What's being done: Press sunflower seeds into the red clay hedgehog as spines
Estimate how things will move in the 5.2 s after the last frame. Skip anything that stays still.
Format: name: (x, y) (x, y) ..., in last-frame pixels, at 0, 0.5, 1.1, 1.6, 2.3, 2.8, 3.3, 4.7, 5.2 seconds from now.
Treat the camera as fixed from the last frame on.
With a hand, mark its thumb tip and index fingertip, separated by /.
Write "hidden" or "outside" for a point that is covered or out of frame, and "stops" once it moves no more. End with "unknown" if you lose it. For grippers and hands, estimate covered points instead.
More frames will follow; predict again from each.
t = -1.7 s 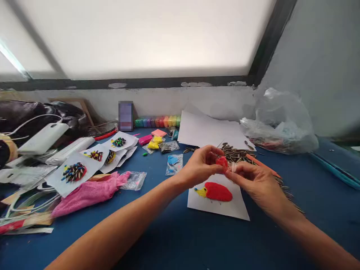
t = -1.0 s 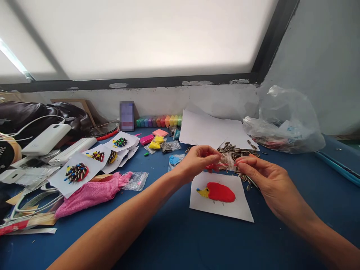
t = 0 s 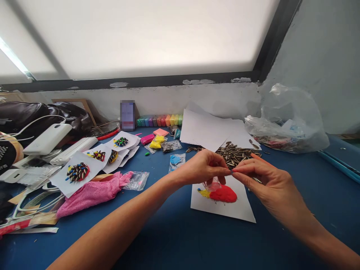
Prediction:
small plastic bag of red clay: (213, 184) (214, 191) (210, 183) (190, 177) (187, 181) stops
left hand: (237, 173)/(230, 179) (248, 179)/(230, 189) (241, 174)/(228, 177) (213, 173)/(212, 177) (201, 181)/(206, 176) stops
right hand: (231, 172)/(231, 175) (231, 178)/(238, 187) (233, 176)/(231, 174) (230, 176)/(232, 183) (220, 181)/(221, 187) (234, 189)/(222, 187) (238, 187)/(221, 184) (248, 200)/(223, 191) (239, 204)/(215, 197)

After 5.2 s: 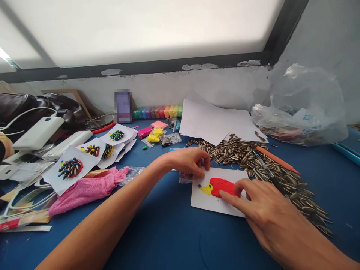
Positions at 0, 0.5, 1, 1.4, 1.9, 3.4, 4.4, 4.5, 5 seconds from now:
right hand: (244, 203)/(217, 194) (245, 204)/(221, 198) (245, 204)/(218, 195) (242, 203)/(215, 195) (239, 201)/(213, 195) (254, 197)/(228, 188) (259, 204)/(228, 195) (262, 204)/(232, 191) (264, 205)/(235, 194)

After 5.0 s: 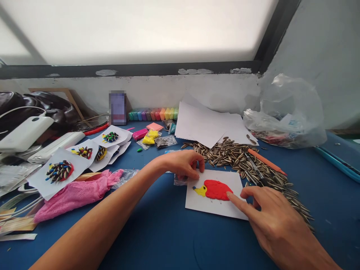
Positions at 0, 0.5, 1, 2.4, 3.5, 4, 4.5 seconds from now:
small plastic bag of red clay: (181, 180) (181, 180) (185, 157) (187, 148) stops
left hand: (196, 179)/(202, 174) (196, 178)/(202, 174) (201, 141)/(198, 146) (191, 148)/(191, 141) (181, 147)/(187, 147) (177, 146)/(184, 143) (162, 137)/(168, 138)
right hand: (253, 204)/(227, 194) (255, 204)/(232, 198) (246, 200)/(246, 203) (257, 200)/(252, 203) (236, 195)/(235, 200) unknown

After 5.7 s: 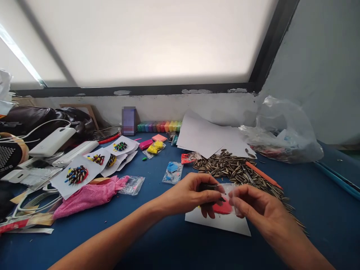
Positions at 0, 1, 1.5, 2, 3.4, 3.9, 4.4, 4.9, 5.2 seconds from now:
small plastic bag of black clay: (213, 192) (219, 195) (217, 197) (215, 196) (204, 222) (205, 229) (207, 232) (207, 227) (208, 229)
left hand: (229, 195)/(225, 196) (220, 193)/(225, 190) (227, 198)/(222, 194) (233, 207)/(229, 199) (232, 197)/(219, 207) (230, 202)/(229, 213) (232, 205)/(233, 212) (230, 199)/(226, 211) (230, 197)/(230, 206)
right hand: (231, 194)/(232, 204) (228, 199)/(228, 210) (225, 202)/(222, 206) (226, 201)/(225, 208) (232, 201)/(220, 195) (239, 191)/(248, 210) (234, 198)/(229, 192) (230, 208)/(215, 193) (232, 203)/(234, 208)

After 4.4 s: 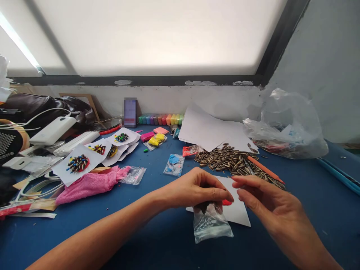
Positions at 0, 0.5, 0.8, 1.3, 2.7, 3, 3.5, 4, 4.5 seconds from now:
small plastic bag of black clay: (211, 221) (211, 215) (212, 216) (212, 216) (171, 194) (172, 208) (176, 209) stops
tiny piece of black clay: hidden hidden (232, 195) (244, 179) (225, 199) (221, 205) (218, 205) (218, 205) (221, 209)
left hand: (236, 196)/(236, 203) (233, 190)/(228, 202) (234, 188)/(233, 197) (232, 186)/(230, 198) (204, 184)/(204, 185) (193, 204)/(195, 192) (192, 205)/(193, 195) stops
right hand: (238, 190)/(232, 184) (233, 199)/(218, 185) (235, 194)/(237, 199) (244, 184)/(242, 183) (230, 203)/(226, 202) (227, 209)/(224, 211) (221, 207)/(223, 210) (220, 208)/(225, 212) (224, 209)/(226, 211)

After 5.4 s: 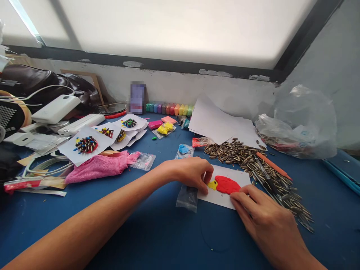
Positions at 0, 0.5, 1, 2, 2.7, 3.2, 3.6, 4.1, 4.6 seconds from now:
right hand: (234, 198)/(232, 201) (236, 199)/(234, 201) (238, 201)/(233, 201) (247, 210)/(232, 198) (251, 216)/(232, 199) (243, 215)/(233, 199) (237, 209)/(230, 196) (245, 209)/(233, 200) (244, 211)/(231, 197)

